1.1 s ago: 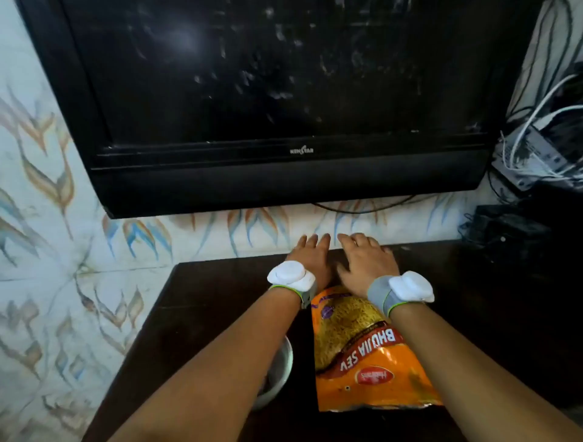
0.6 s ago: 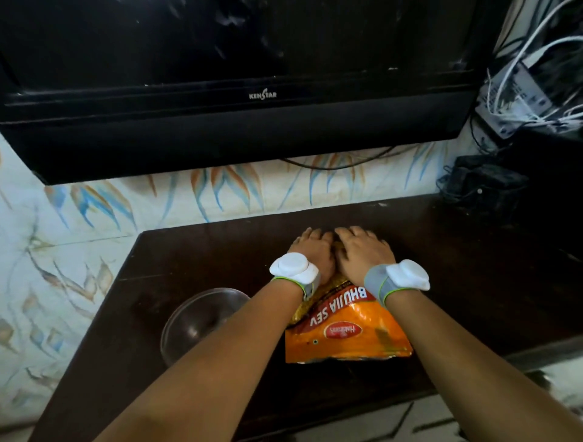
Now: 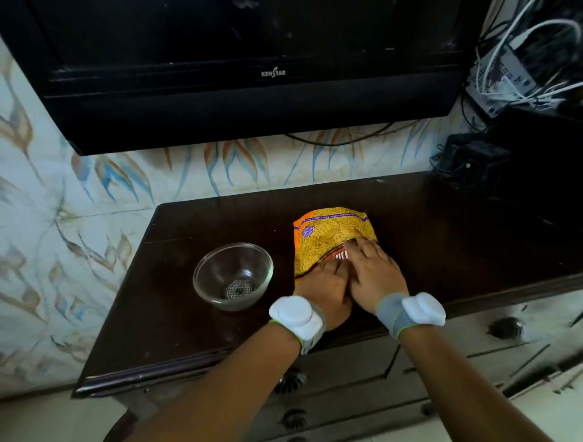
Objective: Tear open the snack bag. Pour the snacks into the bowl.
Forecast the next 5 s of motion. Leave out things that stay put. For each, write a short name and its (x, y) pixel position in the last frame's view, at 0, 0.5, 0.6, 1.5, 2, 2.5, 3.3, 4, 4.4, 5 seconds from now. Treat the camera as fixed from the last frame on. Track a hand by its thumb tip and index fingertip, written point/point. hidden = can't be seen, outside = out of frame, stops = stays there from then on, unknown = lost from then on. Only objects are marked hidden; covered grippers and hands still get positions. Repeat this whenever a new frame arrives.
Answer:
orange snack bag: (333, 251) (336, 251) (336, 251) (296, 207) (259, 168) (277, 121) (273, 199) (247, 205) (239, 199) (252, 195)
left hand: (346, 295)/(346, 258) (337, 291)/(343, 269) (339, 285)/(344, 270) (289, 160)/(285, 161) (220, 150)/(221, 152) (234, 83)/(249, 75) (227, 238)/(227, 227) (219, 276)/(219, 260) (218, 272)/(217, 252) (201, 264)/(211, 250)
right hand: (347, 269)/(344, 238) (348, 273)/(345, 251) (349, 272)/(344, 255) (304, 152)/(295, 139) (286, 132)/(286, 130) (317, 147)/(304, 170) (329, 161)/(318, 171) (285, 150)/(294, 165) (261, 134)/(276, 146) (308, 156)/(312, 174)

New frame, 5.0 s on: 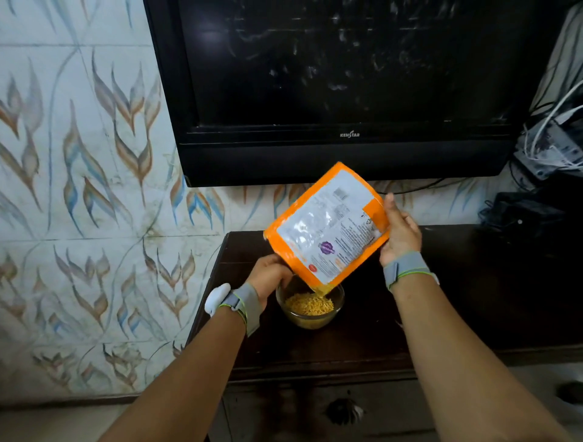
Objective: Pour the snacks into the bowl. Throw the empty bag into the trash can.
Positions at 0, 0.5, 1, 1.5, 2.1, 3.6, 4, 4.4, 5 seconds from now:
orange snack bag: (329, 229) (335, 209) (333, 216) (332, 216) (210, 245) outside (120, 431) (123, 427) outside
left hand: (289, 281)/(296, 271) (324, 197)/(326, 176) (333, 187)/(355, 173) (305, 182)/(314, 178) (175, 208)/(190, 207) outside (95, 424)/(112, 414) (100, 411)/(115, 401) (95, 431)/(112, 418)
right hand: (383, 201)/(384, 215) (351, 248)/(357, 253) (358, 185)/(353, 163) (355, 173)/(347, 173) (231, 202)/(227, 200) outside (150, 409)/(143, 406) (148, 400)/(148, 394) (139, 418)/(145, 413)

